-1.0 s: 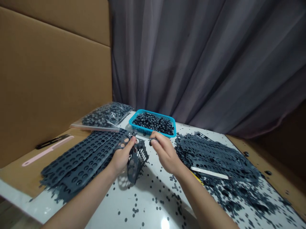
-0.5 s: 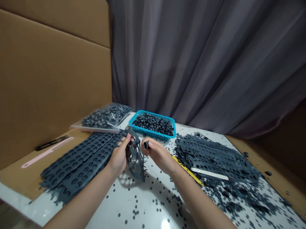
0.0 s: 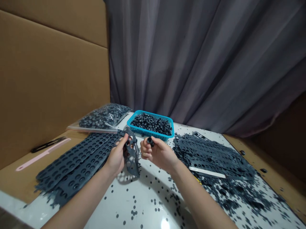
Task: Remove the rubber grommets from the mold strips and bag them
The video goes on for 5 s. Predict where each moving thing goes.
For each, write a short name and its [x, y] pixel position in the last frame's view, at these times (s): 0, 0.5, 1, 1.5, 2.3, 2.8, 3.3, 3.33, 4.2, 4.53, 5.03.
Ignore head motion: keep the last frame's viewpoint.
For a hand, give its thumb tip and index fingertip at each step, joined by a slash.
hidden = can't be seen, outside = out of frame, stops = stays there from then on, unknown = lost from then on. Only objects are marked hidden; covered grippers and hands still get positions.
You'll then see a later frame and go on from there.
emptied perforated gray rubber mold strip: [131, 155] [131, 153] [133, 155] [133, 154] [133, 154] [133, 153] [135, 156] [135, 158] [143, 171] [145, 184] [141, 172]
small black rubber grommet: hidden hidden hidden hidden [175, 145] [174, 160] hidden hidden hidden hidden hidden
left hand: [128, 134]/[129, 139] [129, 135]/[130, 140] [132, 137]/[133, 141] [135, 137]/[134, 141] [133, 139]/[134, 142] [132, 140]/[134, 142] [137, 142]/[137, 145] [138, 142]/[137, 146] [151, 158]/[149, 158] [154, 158]/[149, 161] [142, 148]/[140, 154]
right hand: [151, 136]/[151, 148] [193, 146]/[199, 151] [180, 130]/[178, 130] [167, 118]/[167, 116] [174, 144]/[177, 145] [174, 168]/[173, 157] [183, 154]/[184, 149] [184, 153]/[186, 148] [152, 170]/[157, 171] [153, 167]/[156, 174] [164, 126]/[165, 131]

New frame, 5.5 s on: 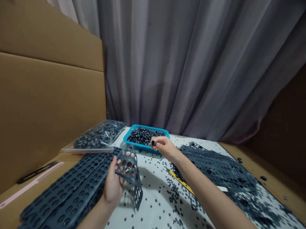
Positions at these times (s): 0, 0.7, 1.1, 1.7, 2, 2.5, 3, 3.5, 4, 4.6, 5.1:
emptied perforated gray rubber mold strip: [131, 172] [146, 170] [172, 158] [221, 173] [221, 173] [221, 173] [221, 173] hidden hidden hidden hidden
gray rubber mold strip full of grommets: hidden hidden hidden [71, 201] [71, 201] [76, 195] [60, 201] hidden outside outside outside
left hand: [120, 158]/[129, 156] [158, 191]/[160, 171] [187, 181]/[179, 159] [175, 217]/[180, 194] [103, 184]/[103, 172] [94, 175]/[89, 170] [93, 149]/[91, 155] outside/[161, 219] [154, 206]/[157, 201] [155, 193]/[154, 199] [154, 175]/[156, 185]
right hand: [155, 144]/[154, 150] [171, 182]/[155, 182] [245, 188]/[239, 184] [268, 190]/[264, 182] [239, 198]/[229, 183] outside/[165, 216] outside/[156, 218] [185, 219]/[177, 177] [171, 196]/[171, 181] [151, 193]/[160, 193] [159, 178]/[163, 182]

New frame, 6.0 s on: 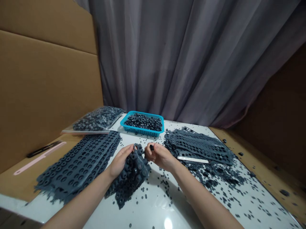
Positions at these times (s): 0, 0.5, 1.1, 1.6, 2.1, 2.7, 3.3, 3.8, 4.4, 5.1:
gray rubber mold strip full of grommets: [133, 172] [133, 171] [139, 174] [136, 172] [135, 165] [141, 168] [137, 172] [134, 164] [140, 165] [140, 165]
left hand: [134, 146]/[136, 151] [140, 149]/[141, 148] [144, 156]/[141, 160] [138, 151]/[136, 156] [135, 148]/[131, 152] [141, 162]/[144, 157] [145, 159]/[141, 167] [135, 147]/[136, 153] [142, 154]/[143, 158] [137, 153]/[140, 154]
right hand: [154, 145]/[151, 155] [152, 140]/[149, 145] [143, 157]/[152, 162] [147, 148]/[150, 154] [159, 137]/[159, 142] [149, 151]/[150, 153] [140, 156]/[147, 162] [154, 139]/[156, 149] [144, 151]/[146, 154] [149, 147]/[152, 154]

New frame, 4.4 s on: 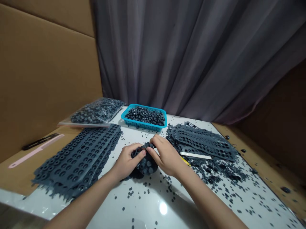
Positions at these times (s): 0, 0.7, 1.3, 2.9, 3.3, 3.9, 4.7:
gray rubber mold strip full of grommets: [145, 162] [144, 163] [147, 165] [140, 165] [141, 153] [138, 148] [138, 149]
left hand: [146, 150]/[146, 154] [141, 149]/[143, 150] [149, 156]/[148, 156] [138, 143]/[134, 154] [128, 139]/[128, 135] [130, 138]/[130, 134] [136, 136]/[133, 143]
right hand: [148, 148]/[150, 150] [154, 143]/[156, 150] [152, 147]/[154, 150] [161, 138]/[165, 147] [161, 138]/[162, 147] [158, 137]/[155, 143] [155, 105]/[156, 105]

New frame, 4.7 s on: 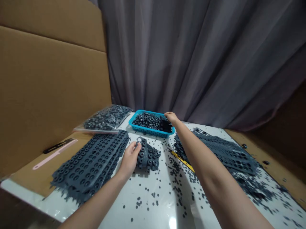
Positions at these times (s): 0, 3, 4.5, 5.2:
gray rubber mold strip full of grommets: [146, 156] [163, 160] [160, 142] [163, 144]
left hand: [143, 144]/[140, 150] [186, 132]/[176, 137] [164, 123]/[163, 131] [168, 125]/[158, 136]
right hand: [162, 111]/[163, 111] [173, 139]/[184, 144] [189, 124]/[192, 135] [174, 132]/[175, 138]

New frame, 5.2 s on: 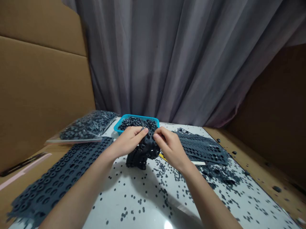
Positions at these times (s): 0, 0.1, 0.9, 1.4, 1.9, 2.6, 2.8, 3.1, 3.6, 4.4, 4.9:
gray rubber mold strip full of grommets: [144, 148] [143, 152] [145, 147] [147, 144] [143, 158] [149, 163] [147, 161] [145, 163] [152, 154] [144, 162] [151, 170]
right hand: [155, 135]/[156, 140] [149, 141]/[155, 145] [170, 124]/[173, 135] [156, 135]/[159, 141] [151, 140]/[154, 146] [158, 135]/[161, 142] [157, 135]/[161, 142] [157, 136]/[161, 144] [187, 119]/[183, 128] [149, 143]/[153, 152] [155, 137]/[158, 145]

